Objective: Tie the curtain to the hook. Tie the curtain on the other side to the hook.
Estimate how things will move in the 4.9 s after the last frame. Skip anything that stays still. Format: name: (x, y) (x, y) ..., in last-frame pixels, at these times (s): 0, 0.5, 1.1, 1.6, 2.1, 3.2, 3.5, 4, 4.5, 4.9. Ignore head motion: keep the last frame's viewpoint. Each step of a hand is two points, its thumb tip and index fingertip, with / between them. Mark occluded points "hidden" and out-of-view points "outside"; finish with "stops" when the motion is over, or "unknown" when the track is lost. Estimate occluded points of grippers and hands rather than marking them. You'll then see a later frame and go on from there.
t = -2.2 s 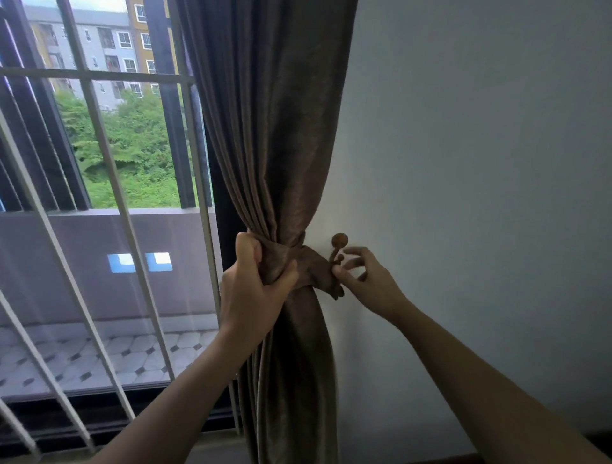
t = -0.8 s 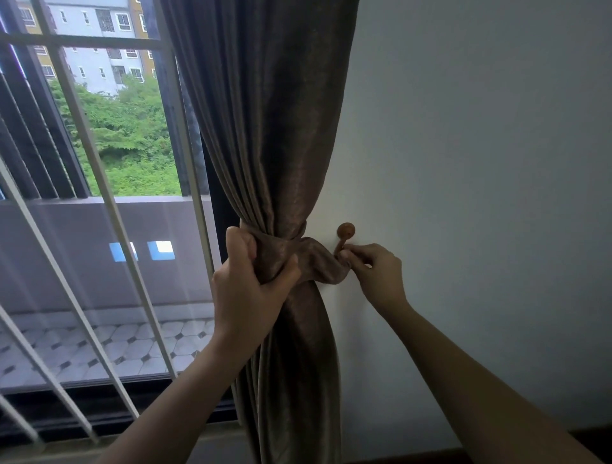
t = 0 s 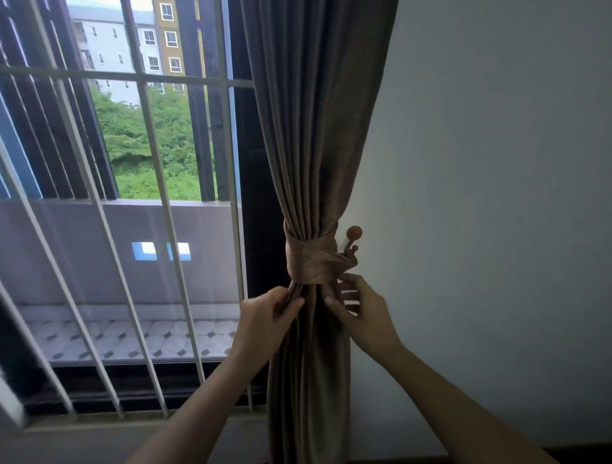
brown pleated curtain: (314, 206) (316, 207) (333, 217) (348, 220) (342, 210) (332, 205) (333, 206) (329, 200) hidden hidden
brown fabric tieback: (316, 260) (319, 260) (327, 272) (342, 273) (342, 261) (335, 252) (335, 252) (335, 252) hidden hidden
left hand: (304, 300)/(294, 310) (290, 242)/(297, 226) (311, 258)/(314, 246) (331, 270)/(332, 262) (333, 243)/(330, 245) (323, 295)/(305, 306) (317, 292)/(302, 314) (240, 252)/(233, 249) outside outside
right hand: (326, 297)/(333, 282) (339, 238)/(327, 226) (338, 254)/(339, 251) (360, 293)/(357, 262) (356, 240)/(356, 236) (345, 285)/(352, 281) (353, 294)/(363, 307) (278, 262)/(284, 276) outside/(2, 151) outside

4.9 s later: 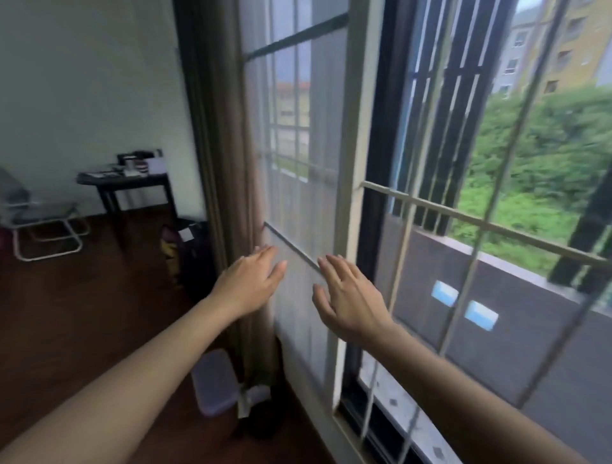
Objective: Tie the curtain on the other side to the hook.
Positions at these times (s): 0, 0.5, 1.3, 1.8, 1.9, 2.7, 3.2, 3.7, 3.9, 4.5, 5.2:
brown pleated curtain: (229, 182) (229, 182) (229, 182) (244, 160) (250, 166) (258, 193) (256, 195) (262, 195) (260, 196) (264, 193) (271, 193)
left hand: (279, 256)/(272, 242) (195, 231)/(189, 224) (182, 173)/(180, 170) (205, 140)/(206, 130) (208, 139)/(209, 129) (205, 175)/(210, 176) (202, 176)/(212, 177) (207, 175)/(210, 181) (208, 177)/(201, 179) (209, 179)/(215, 183) (210, 179)/(215, 184)
right hand: (311, 278)/(316, 251) (217, 235)/(227, 221) (184, 186)/(198, 175) (198, 161)/(207, 149) (201, 160)/(208, 146) (205, 202)/(212, 193) (196, 200)/(205, 191) (210, 193)/(217, 186) (207, 200)/(214, 192) (206, 184)/(212, 177) (217, 190)/(226, 183)

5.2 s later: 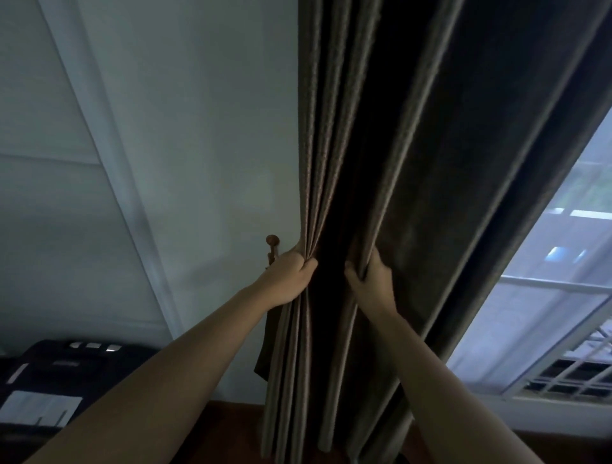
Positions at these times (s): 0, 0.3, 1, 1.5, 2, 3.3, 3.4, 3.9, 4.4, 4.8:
brown pleated curtain: (382, 225) (395, 233) (395, 234) (395, 234) (394, 236) (370, 231) (367, 231) (359, 229) (355, 226) (350, 230)
left hand: (314, 256)/(312, 259) (335, 258)/(330, 275) (347, 260)/(340, 259) (357, 266)/(354, 275) (360, 257)/(353, 269) (364, 267)/(361, 277) (362, 265)/(361, 273) (366, 258)/(363, 259) (370, 267)/(363, 275) (347, 272)/(345, 271)
right hand: (347, 270)/(352, 245) (328, 307)/(328, 272) (437, 235)/(482, 211) (397, 269)/(410, 230) (373, 296)/(378, 256) (389, 300)/(379, 275) (378, 309)/(367, 276) (363, 320)/(356, 264) (364, 302)/(358, 269) (369, 265)/(363, 248)

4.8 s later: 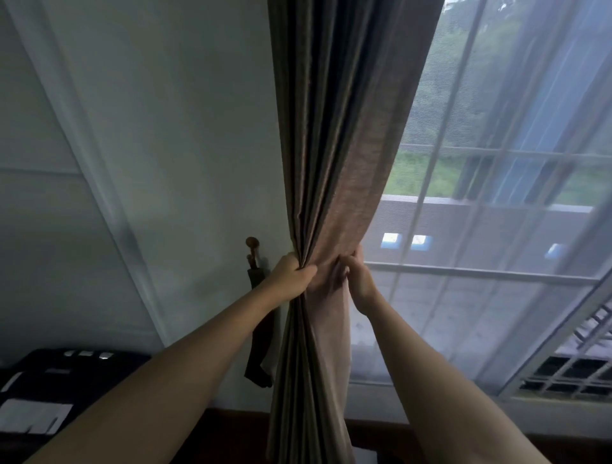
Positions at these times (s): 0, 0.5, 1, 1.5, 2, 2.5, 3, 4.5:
brown pleated curtain: (327, 230) (329, 225) (333, 226) (336, 229) (335, 227) (341, 226) (342, 228) (188, 218)
brown fabric tieback: (261, 335) (261, 335) (261, 335) (261, 335) (261, 335) (261, 335) (261, 335) (259, 313)
left hand: (315, 268)/(316, 268) (311, 266)/(315, 254) (314, 254)/(322, 252) (320, 251)/(308, 253) (328, 254)/(322, 260) (359, 275)/(349, 260) (358, 264)/(334, 253) (210, 235)/(200, 238)
right hand: (339, 262)/(336, 245) (343, 266)/(331, 265) (341, 267)/(332, 270) (354, 285)/(354, 268) (339, 282)/(324, 275) (335, 283)/(328, 265) (333, 284)/(319, 276) (252, 285)/(263, 277)

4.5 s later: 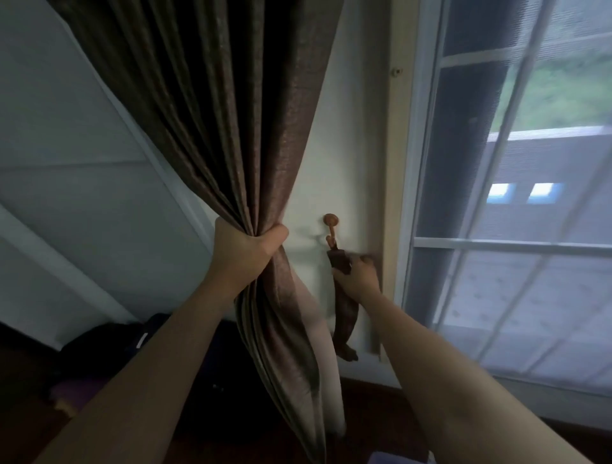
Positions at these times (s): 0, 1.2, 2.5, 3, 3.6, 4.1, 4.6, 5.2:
brown pleated curtain: (253, 206) (421, 183) (445, 184) (447, 181) (444, 183) (443, 209) (438, 223) (430, 239)
brown fabric tieback: (345, 301) (468, 267) (428, 268) (430, 271) (417, 260) (409, 275) (426, 288) (426, 288)
left hand: (282, 226)/(271, 228) (435, 201)/(405, 188) (463, 198)/(448, 195) (465, 200)/(451, 203) (501, 203)/(457, 195) (396, 270)/(398, 264) (407, 273)/(425, 282) (403, 266)/(422, 279)
right hand: (334, 269)/(346, 257) (466, 256)/(470, 263) (414, 278)/(432, 261) (408, 277)/(440, 254) (414, 254)/(431, 254) (419, 275)/(433, 274) (429, 299)/(424, 289) (433, 297)/(422, 268)

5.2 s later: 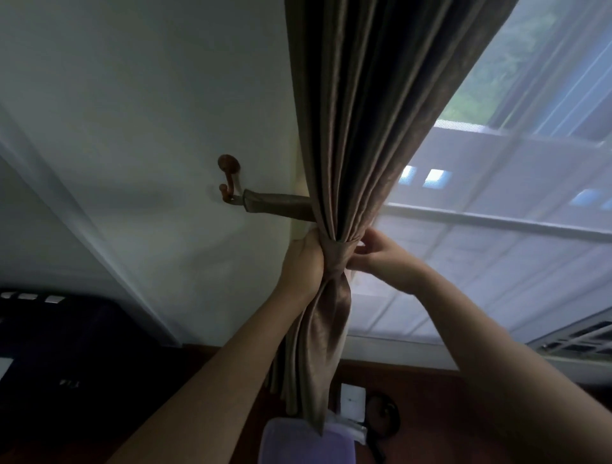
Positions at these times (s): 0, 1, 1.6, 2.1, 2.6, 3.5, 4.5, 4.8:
brown pleated curtain: (344, 196) (351, 205) (353, 198) (342, 194) (353, 177) (359, 166) (367, 162) (368, 152)
brown fabric tieback: (335, 254) (346, 261) (344, 267) (332, 273) (336, 261) (335, 250) (317, 262) (308, 247)
left hand: (311, 228)/(330, 243) (313, 234)/(320, 237) (332, 279)/(331, 295) (389, 304)/(354, 310) (352, 282)/(336, 280) (357, 263)/(338, 274) (228, 262)/(232, 260) (229, 207)/(226, 206)
right hand: (341, 264)/(332, 231) (355, 253)/(348, 251) (365, 256)/(347, 250) (311, 257)/(326, 233) (329, 245)/(337, 220) (328, 237)/(337, 224) (335, 232)/(334, 215) (325, 228)/(330, 215)

